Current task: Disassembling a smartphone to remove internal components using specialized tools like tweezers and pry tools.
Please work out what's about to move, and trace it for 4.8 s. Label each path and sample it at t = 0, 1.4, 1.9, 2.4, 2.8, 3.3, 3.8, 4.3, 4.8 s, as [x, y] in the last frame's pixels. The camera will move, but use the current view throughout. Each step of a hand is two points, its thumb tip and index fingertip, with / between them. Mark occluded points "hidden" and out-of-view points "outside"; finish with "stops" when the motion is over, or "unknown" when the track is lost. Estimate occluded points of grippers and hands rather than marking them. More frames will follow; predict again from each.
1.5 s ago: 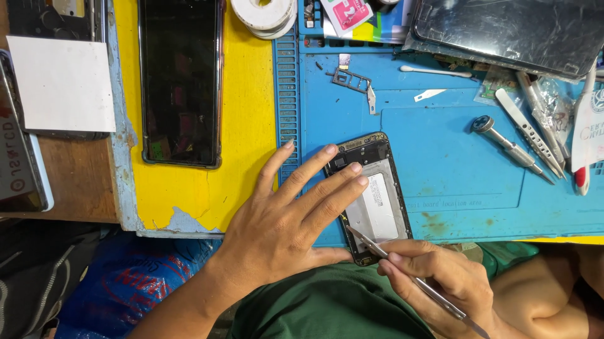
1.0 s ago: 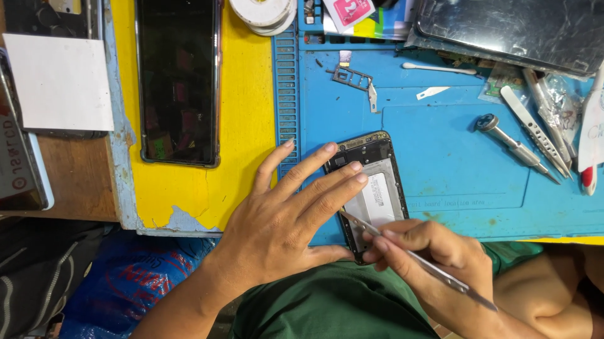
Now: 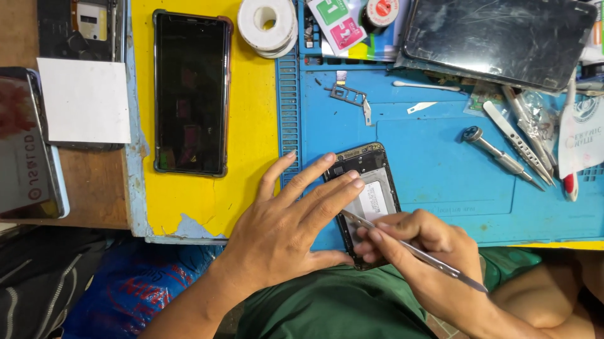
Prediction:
disassembled smartphone frame: [366, 204] [367, 206] [368, 205] [370, 208] [368, 208] [368, 208] [367, 208] [375, 233] [375, 233]
double-ended metal pry tool: [415, 251] [412, 253] [416, 249] [392, 260] [386, 263] [412, 237] [417, 231] [424, 318] [511, 219]
left hand: [358, 257]/[359, 187] [357, 260]/[359, 187] [357, 258]/[360, 185] [355, 250]/[354, 178] [356, 250]/[352, 175] [353, 254]/[354, 176] [350, 254]/[353, 177] [293, 305]/[287, 302] [231, 303]/[233, 293]
right hand: [376, 238]/[381, 243] [376, 240]/[383, 246] [382, 240]/[387, 246] [363, 245]/[370, 241] [360, 247]/[366, 240] [374, 227]/[379, 227] [381, 223]/[387, 227] [389, 326]/[386, 317] [478, 257]/[487, 162]

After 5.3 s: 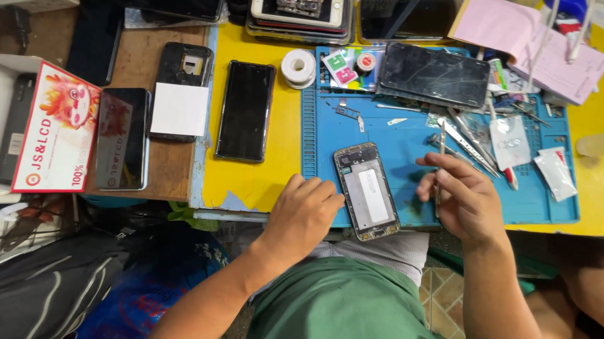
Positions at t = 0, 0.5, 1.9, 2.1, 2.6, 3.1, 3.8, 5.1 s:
disassembled smartphone frame: [366, 191] [366, 191] [366, 191] [366, 191] [374, 184] [376, 182] stops
double-ended metal pry tool: [441, 169] [443, 167] [413, 105] [416, 110] [418, 187] [412, 208] [411, 205] [413, 195]
left hand: [329, 197]/[326, 212] [314, 234]/[303, 242] [388, 99]/[383, 91] [392, 101]/[378, 97] [356, 220]/[363, 179] [359, 225]/[370, 174] [365, 220]/[369, 175] [367, 218]/[369, 175]
right hand: [440, 176]/[429, 157] [444, 179]/[435, 162] [401, 99]/[400, 93] [401, 101]/[402, 97] [404, 192]/[385, 185] [376, 219]/[376, 206] [378, 211]/[376, 201] [387, 202]/[375, 196]

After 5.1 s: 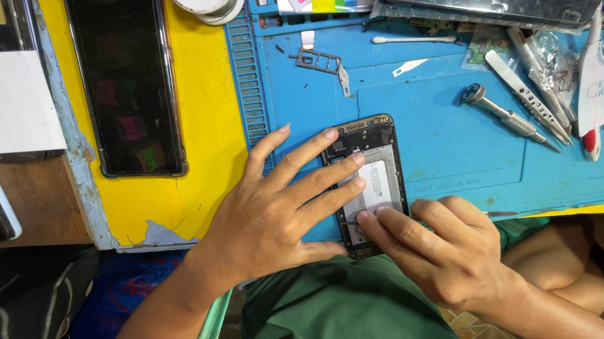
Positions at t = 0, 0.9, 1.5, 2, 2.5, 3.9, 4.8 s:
double-ended metal pry tool: [430, 218] [440, 238] [493, 186] [423, 196] [425, 180] [421, 185] [443, 185]
left hand: [356, 249]/[358, 185] [362, 265]/[353, 232] unknown
right hand: [388, 229]/[368, 217] [411, 257]/[390, 237] [442, 185]/[450, 181] [368, 207]/[364, 192] [368, 196]/[362, 180] [363, 198]/[355, 185] [395, 194]/[387, 180]

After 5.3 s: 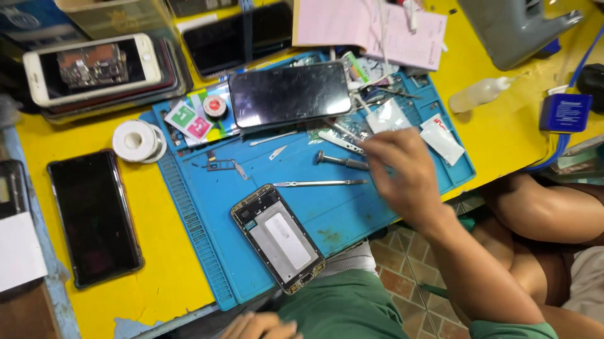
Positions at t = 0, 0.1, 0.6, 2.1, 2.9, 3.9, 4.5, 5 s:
disassembled smartphone frame: [277, 239] [277, 239] [267, 245] [257, 260] [266, 253] [264, 260] stops
red and white toothbrush: [370, 115] [370, 115] [387, 122] [314, 257] [304, 296] [323, 180] stops
left hand: [305, 323]/[298, 303] [308, 305]/[300, 282] [278, 301]/[277, 286] [254, 322]/[257, 310] [261, 316]/[265, 309] [233, 332]/[236, 315] [229, 337]/[233, 322] outside
right hand: [367, 152]/[361, 142] [380, 132]/[376, 122] [377, 123]/[387, 122] [318, 276]/[281, 258] [306, 305]/[275, 282] [347, 189]/[344, 175] [351, 184]/[353, 169] [347, 187]/[346, 173]

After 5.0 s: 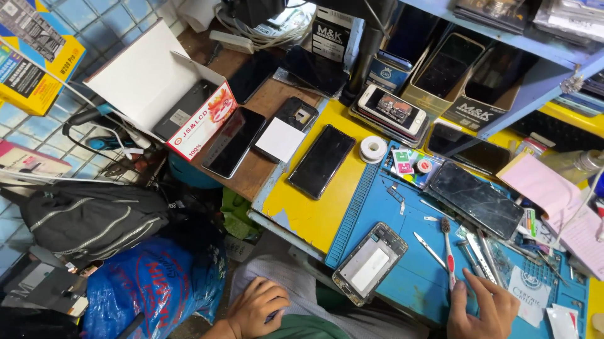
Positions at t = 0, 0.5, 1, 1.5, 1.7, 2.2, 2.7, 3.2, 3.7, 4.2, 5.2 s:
dark smartphone with a circle on its screen: [312, 72] [312, 72] [312, 72] [312, 74] [310, 75] [314, 121] [316, 142] [317, 142] [319, 141] [322, 140] [326, 87]
right hand: [459, 281]/[466, 272] [470, 287]/[476, 276] [470, 286]/[475, 277] [473, 289]/[478, 280] [473, 288]/[479, 280] [474, 287]/[479, 279] [474, 288]/[479, 280] [475, 288]/[480, 279] [476, 286]/[480, 279] [476, 285]/[481, 279] [480, 289]/[486, 281]

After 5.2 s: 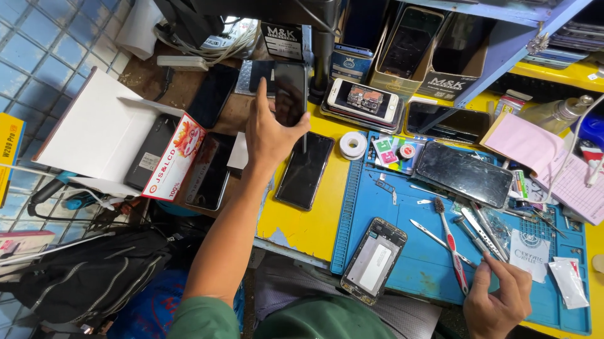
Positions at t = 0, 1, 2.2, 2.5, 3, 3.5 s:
dark smartphone with a circle on its screen: [290, 96] [309, 62] [297, 81] stops
left hand: [307, 118]/[260, 79] [328, 85]/[285, 60] [293, 317]/[306, 302] [253, 270]/[248, 261] [288, 284]/[276, 257] [281, 288]/[270, 263]
right hand: [486, 262]/[490, 253] [486, 262]/[489, 252] outside outside/[346, 329] [412, 318]/[425, 302] [381, 332]/[401, 311]

